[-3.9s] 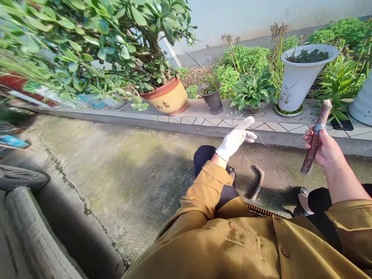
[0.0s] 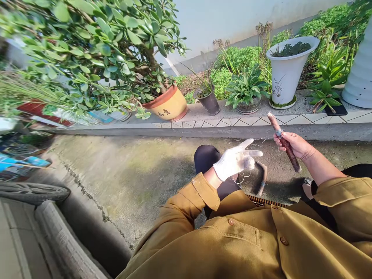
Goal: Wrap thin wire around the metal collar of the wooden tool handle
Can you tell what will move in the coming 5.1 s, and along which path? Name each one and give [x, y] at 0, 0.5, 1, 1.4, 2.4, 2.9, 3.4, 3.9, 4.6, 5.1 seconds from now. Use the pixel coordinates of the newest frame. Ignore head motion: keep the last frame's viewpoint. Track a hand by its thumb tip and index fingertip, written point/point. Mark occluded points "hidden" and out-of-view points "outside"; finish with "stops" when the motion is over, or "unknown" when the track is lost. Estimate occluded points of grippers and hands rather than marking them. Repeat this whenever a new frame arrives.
wooden tool handle with metal collar: [285, 143] [283, 148] [289, 148] [304, 134] [309, 115] [285, 116] [294, 130] [296, 144] [294, 128] [298, 128]
thin metal wire: [256, 152] [240, 133] [234, 135] [230, 126] [235, 120] [269, 123] [275, 139] [269, 146] [275, 140] [271, 141]
left hand: [245, 148]/[255, 141] [190, 132]/[205, 116] [193, 108]/[196, 106] [193, 120]/[189, 110] [222, 115]/[222, 113] [270, 119]/[275, 122] [269, 143]/[270, 147] [266, 141]/[267, 144] [271, 143]/[272, 147] [268, 139]/[268, 141]
right hand: [280, 134]/[274, 137] [277, 139]/[272, 142] [284, 134]/[279, 141] [306, 113]/[299, 121] [305, 105]/[305, 109] [280, 105]/[276, 112] [280, 128]/[284, 131] [277, 149]/[281, 152] [282, 127]/[286, 132] unknown

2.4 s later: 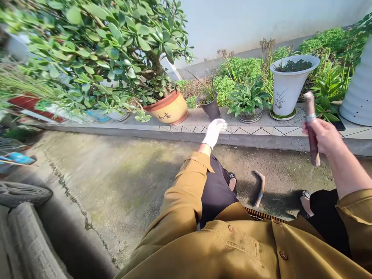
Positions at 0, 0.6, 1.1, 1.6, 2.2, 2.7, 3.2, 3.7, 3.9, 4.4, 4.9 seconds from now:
wooden tool handle with metal collar: [312, 129] [288, 129] [296, 142] [297, 157] [296, 140] [299, 140] [302, 141] [291, 160] [287, 157] [298, 145] [292, 136]
thin metal wire: [238, 129] [272, 134] [276, 150] [270, 157] [277, 151] [273, 152] [275, 153] [272, 151] [271, 150] [275, 152] [274, 143]
left hand: [225, 123]/[225, 121] [273, 130]/[277, 134] [270, 154]/[272, 158] [268, 151]/[269, 155] [273, 154]/[274, 158] [270, 150]/[270, 152] [273, 153]/[272, 157] [268, 146]/[268, 149] [267, 145]/[268, 149] [272, 152]/[272, 157] [268, 146]/[268, 149]
right hand: [308, 119]/[308, 123] [284, 117]/[279, 124] [281, 139]/[285, 142] [278, 161]/[282, 163] [283, 139]/[287, 143] unknown

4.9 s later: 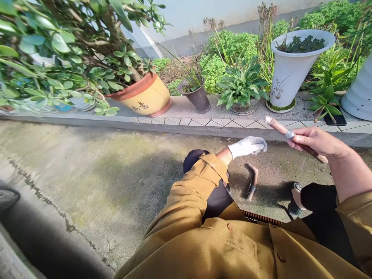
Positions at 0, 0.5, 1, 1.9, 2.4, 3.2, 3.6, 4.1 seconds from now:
wooden tool handle with metal collar: [297, 140] [297, 138] [295, 152] [297, 161] [304, 166] [292, 149] [299, 137] [338, 130]
thin metal wire: [273, 146] [275, 151] [269, 154] [265, 155] [267, 161] [272, 149] [275, 145] [273, 146]
left hand: [266, 148]/[266, 152] [270, 159]/[270, 164] [262, 151]/[260, 154] [259, 151]/[261, 156] [258, 151]/[261, 156] [260, 155]/[260, 158] [263, 151]/[268, 148] [240, 134]/[244, 134]
right hand: [289, 140]/[291, 147] [283, 134]/[286, 136] [291, 155]/[291, 159] [299, 169]/[293, 172] [294, 176]/[302, 177] [284, 148]/[281, 151] [293, 126]/[290, 131] [341, 111]/[337, 119]

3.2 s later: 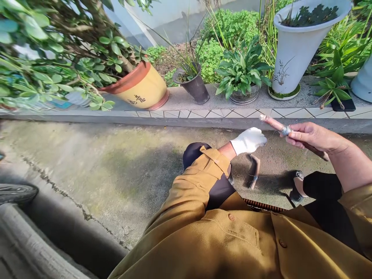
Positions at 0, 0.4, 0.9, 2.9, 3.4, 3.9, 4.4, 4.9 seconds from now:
wooden tool handle with metal collar: [295, 137] [303, 125] [345, 116] [304, 144] [288, 133] [311, 99] [352, 99] [356, 105]
thin metal wire: [273, 138] [277, 134] [274, 136] [272, 148] [274, 139] [284, 127] [248, 125] [246, 131]
left hand: [261, 145]/[261, 148] [264, 141]/[270, 137] [240, 124]/[245, 124] [268, 150]/[270, 154] [270, 143]/[271, 142] [271, 136]/[275, 131] [236, 129]/[240, 130] [225, 136]/[228, 137]
right hand: [286, 137]/[283, 141] [297, 113]/[293, 119] [351, 94]/[345, 104] [276, 149]/[285, 146] [287, 130]/[276, 131] [315, 99]/[303, 97] [366, 74]/[351, 85] [366, 91]/[351, 96]

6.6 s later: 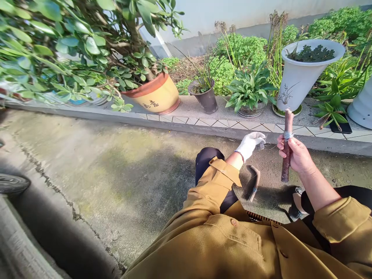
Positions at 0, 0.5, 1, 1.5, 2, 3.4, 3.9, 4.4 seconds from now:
wooden tool handle with metal collar: [287, 146] [319, 141] [329, 139] [299, 141] [290, 152] [310, 163] [295, 150] [298, 174]
thin metal wire: [270, 143] [262, 135] [259, 138] [255, 137] [275, 148] [276, 161] [278, 153] [277, 165]
left hand: [264, 140]/[264, 137] [244, 128]/[245, 127] [235, 135]/[235, 132] [235, 127]/[230, 115] [271, 146]/[273, 149] [273, 162]/[272, 166] [272, 163]/[271, 166] [268, 163]/[270, 163]
right hand: [288, 140]/[281, 138] [328, 129]/[320, 131] [335, 126]/[327, 131] [291, 134]/[291, 135] [283, 140]/[279, 142] [288, 162]/[290, 165] [284, 145]/[286, 152] [295, 180]/[295, 182]

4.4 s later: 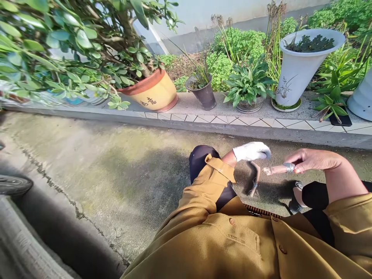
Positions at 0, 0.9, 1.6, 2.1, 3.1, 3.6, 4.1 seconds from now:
wooden tool handle with metal collar: [296, 167] [298, 135] [295, 139] [303, 132] [299, 142] [297, 146] [292, 168]
thin metal wire: [276, 159] [275, 143] [270, 161] [270, 151] [270, 154] [278, 150] [273, 157]
left hand: [267, 157]/[269, 157] [259, 143]/[265, 143] [261, 133]/[265, 136] [267, 149]/[266, 153] [262, 149]/[264, 154] [269, 159]/[270, 163] [268, 150]/[268, 154]
right hand: [293, 173]/[294, 174] [298, 130]/[290, 131] [297, 136]/[286, 136] [306, 123]/[297, 125] unknown

